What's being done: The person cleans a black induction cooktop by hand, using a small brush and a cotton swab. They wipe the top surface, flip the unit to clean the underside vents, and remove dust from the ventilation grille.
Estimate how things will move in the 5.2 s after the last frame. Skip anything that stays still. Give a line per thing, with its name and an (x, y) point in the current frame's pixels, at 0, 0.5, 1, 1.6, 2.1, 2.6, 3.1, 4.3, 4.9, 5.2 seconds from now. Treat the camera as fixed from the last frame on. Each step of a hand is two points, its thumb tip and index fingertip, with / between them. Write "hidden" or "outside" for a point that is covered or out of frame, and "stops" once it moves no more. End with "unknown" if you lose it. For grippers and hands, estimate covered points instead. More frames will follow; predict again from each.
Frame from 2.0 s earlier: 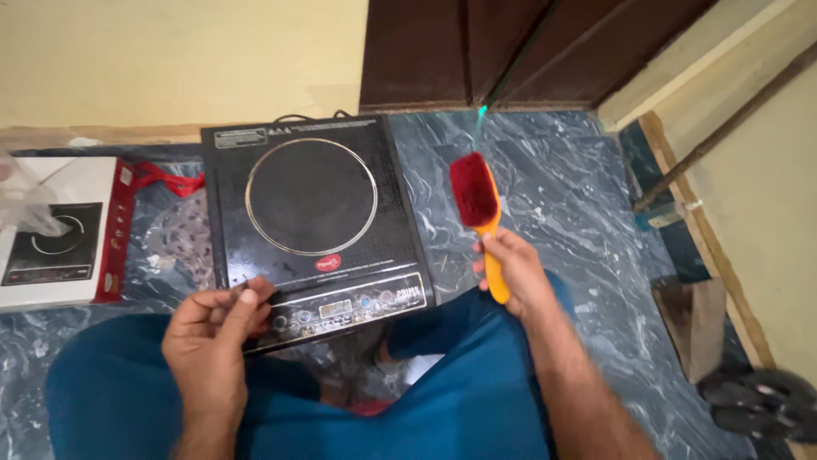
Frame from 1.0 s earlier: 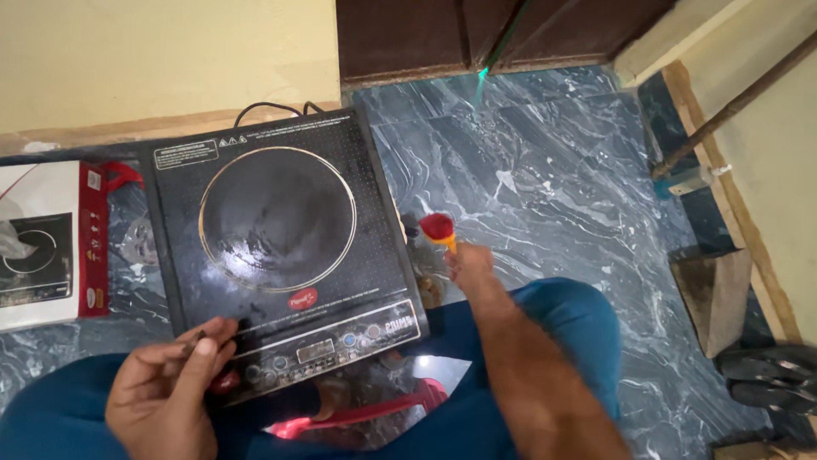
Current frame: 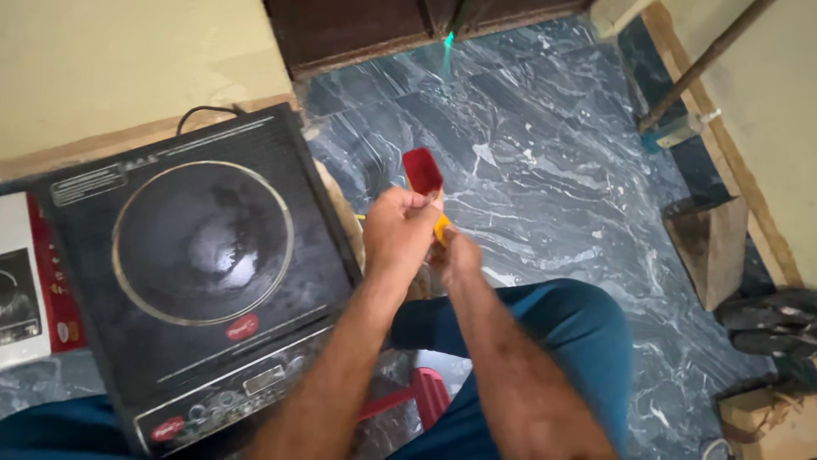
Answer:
red-bristled brush with yellow handle: (430, 194) (436, 218) (429, 234) (424, 222) (406, 236) (406, 236) (406, 236) hidden hidden hidden
small metal razor blade: (433, 197) (438, 198) (436, 188) (435, 196) (432, 220) (284, 352) (267, 434) (283, 233) (227, 200) (253, 233)
left hand: (434, 200)/(428, 207) (444, 197)/(440, 204) (444, 189)/(436, 196) (443, 199)/(435, 207) (436, 229)/(431, 231) (293, 364)/(297, 353) (265, 448)/(276, 436) (27, 287)/(2, 276) (114, 206)/(127, 194) (26, 195)/(96, 182)
right hand: (444, 227)/(436, 222) (440, 244)/(435, 240) (441, 248)/(439, 248) (446, 244)/(442, 246) (477, 188)/(473, 190) (365, 255)/(354, 242) (292, 453)/(274, 416) (293, 243)/(290, 231) (238, 208)/(234, 198) (257, 241)/(257, 232)

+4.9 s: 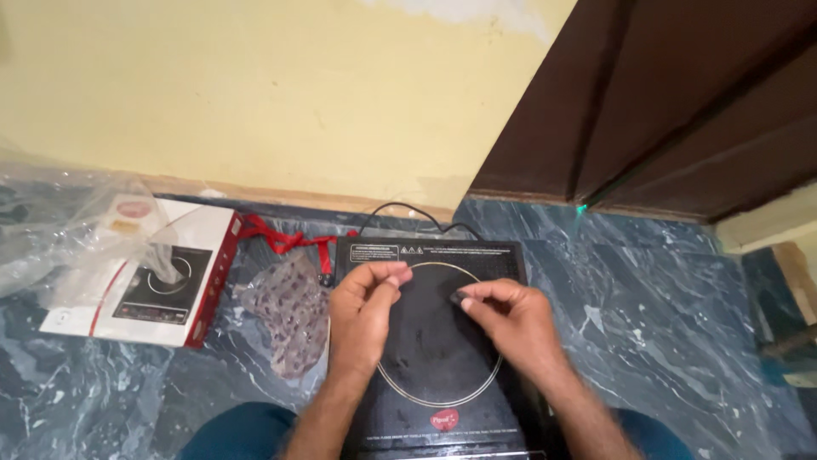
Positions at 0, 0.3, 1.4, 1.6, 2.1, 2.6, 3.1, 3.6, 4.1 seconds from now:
small metal razor blade: (457, 298) (469, 334) (460, 353) (440, 380) (426, 372) (420, 348) (429, 325) (433, 259) (414, 264)
left hand: (392, 277)/(401, 270) (348, 250)/(380, 252) (346, 243)/(380, 249) (341, 241)/(379, 248) (338, 244)/(377, 249) (340, 247)/(380, 251) (321, 243)/(364, 244) (312, 248)/(353, 246) (305, 251)/(351, 248)
right hand: (466, 308)/(462, 298) (472, 342)/(471, 333) (465, 364)/(464, 354) (449, 384)/(446, 374) (433, 375)/(432, 366) (423, 362)/(421, 350) (436, 335)/(436, 324) (438, 264)/(442, 256) (416, 273)/(418, 263)

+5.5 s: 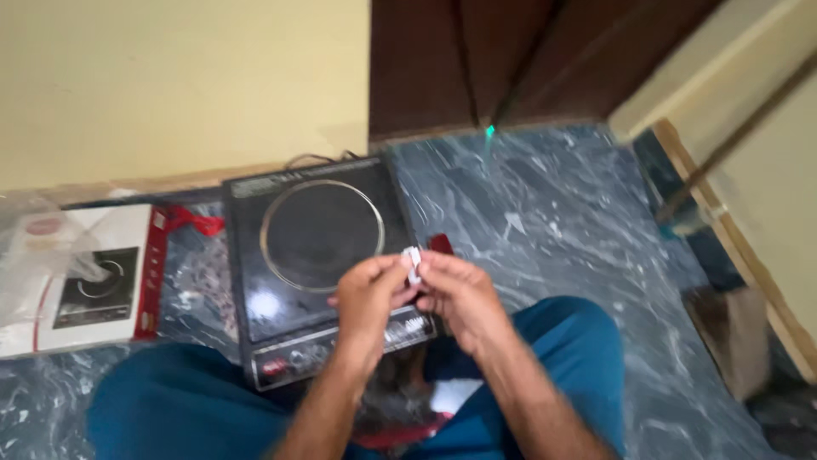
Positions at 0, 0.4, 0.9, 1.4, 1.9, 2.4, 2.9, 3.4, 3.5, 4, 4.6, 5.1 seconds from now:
small metal razor blade: (412, 264) (488, 223) (502, 214) (508, 237) (493, 262) (488, 267) (477, 266) (467, 266) stops
thin swab stick: hidden hidden hidden hidden (493, 258) (493, 258) (493, 258) (493, 258) (489, 259) (491, 257) (547, 248) hidden
left hand: (403, 259)/(412, 258) (477, 218)/(484, 221) (495, 217)/(497, 218) (490, 233)/(495, 240) (472, 256)/(487, 268) (480, 234)/(491, 247) (470, 244)/(483, 256) (474, 239)/(494, 248) (471, 240)/(499, 248) (467, 240)/(488, 252) (497, 243)/(507, 248) (486, 265)/(492, 259)
right hand: (425, 265)/(413, 256) (506, 227)/(496, 217) (516, 214)/(512, 210) (521, 235)/(516, 232) (503, 262)/(502, 259) (497, 269)/(497, 265) (491, 282)/(493, 280) (487, 270)/(492, 269) (483, 273)/(489, 273) (487, 271)/(486, 270) (548, 265)/(544, 260) (522, 259)/(527, 247)

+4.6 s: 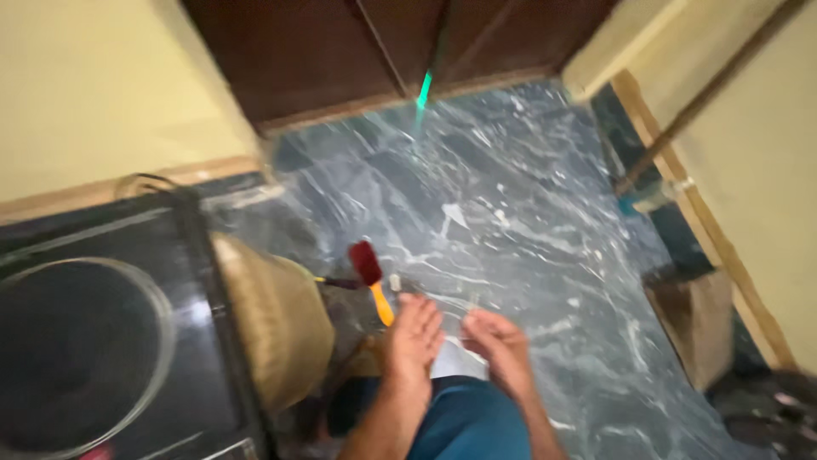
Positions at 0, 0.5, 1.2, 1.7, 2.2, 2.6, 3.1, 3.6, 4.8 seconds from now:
black induction cooktop: (89, 351) (89, 351) (191, 324) (217, 308) (215, 316) (212, 326) (217, 314) (172, 232) (54, 316)
thin swab stick: (471, 304) hidden hidden hidden hidden hidden hidden outside outside
left hand: (403, 302)/(425, 296) (303, 447)/(340, 399) outside outside/(29, 407) outside/(13, 415) outside outside/(20, 432) (69, 447)/outside outside
right hand: (475, 320)/(474, 309) (373, 421)/(383, 399) (277, 414)/(307, 381) (261, 423)/(278, 396) (265, 409)/(281, 383) (238, 411)/(253, 388) (250, 380)/(262, 352) (87, 331)/(138, 269) outside

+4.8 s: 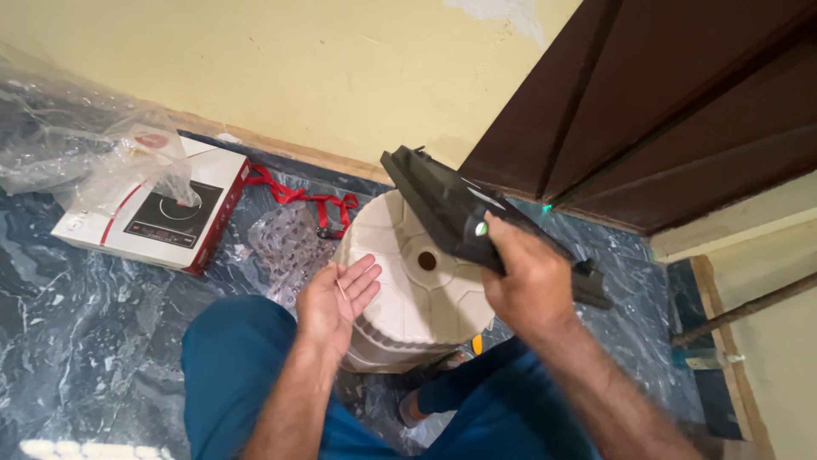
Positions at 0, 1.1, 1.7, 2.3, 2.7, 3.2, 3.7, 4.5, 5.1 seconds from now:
black induction cooktop: (492, 227) (444, 277) stops
thin swab stick: (342, 291) hidden hidden (516, 340) (537, 334) (525, 335) (475, 378) (468, 388) (514, 315)
left hand: (335, 266)/(344, 270) (347, 284)/(355, 287) (332, 281)/(343, 283) (392, 296)/(392, 289) (398, 313)/(409, 312) (396, 325)/(399, 313) (463, 374)/(461, 367) (458, 394)/(458, 396) (453, 281)/(450, 279)
right hand: (490, 254)/(487, 213) (407, 369)/(397, 324) (396, 379)/(394, 334) (523, 346)/(524, 342) (548, 346)/(541, 333) (527, 346)/(531, 333) (483, 393)/(482, 380) (477, 399)/(475, 388) (534, 322)/(527, 311)

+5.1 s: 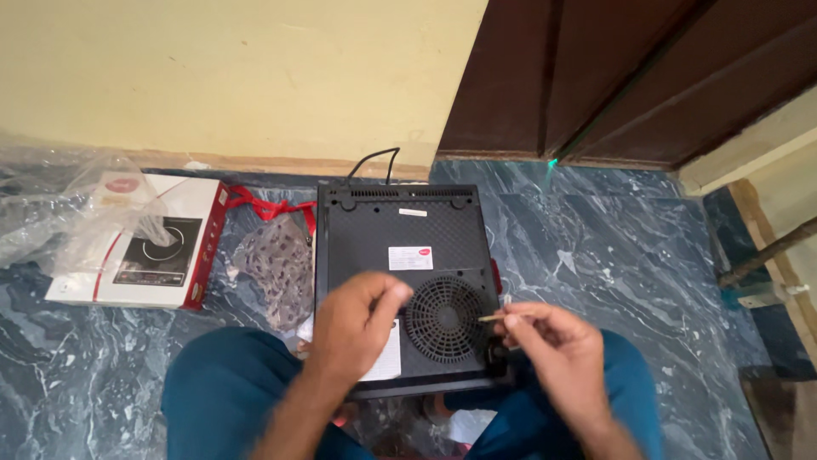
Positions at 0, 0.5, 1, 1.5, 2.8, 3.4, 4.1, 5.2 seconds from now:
thin swab stick: (492, 317) (465, 302) (446, 309) (441, 311) (435, 311) (435, 305) (438, 296) (441, 295)
left hand: (406, 298)/(403, 296) (418, 288)/(417, 275) stops
right hand: (515, 323)/(506, 310) (479, 308)/(479, 296) (452, 315)/(452, 305) (452, 320)/(450, 309) (445, 319)/(442, 308) (446, 312)/(443, 303) (441, 304)/(434, 283) (441, 305)/(434, 287)

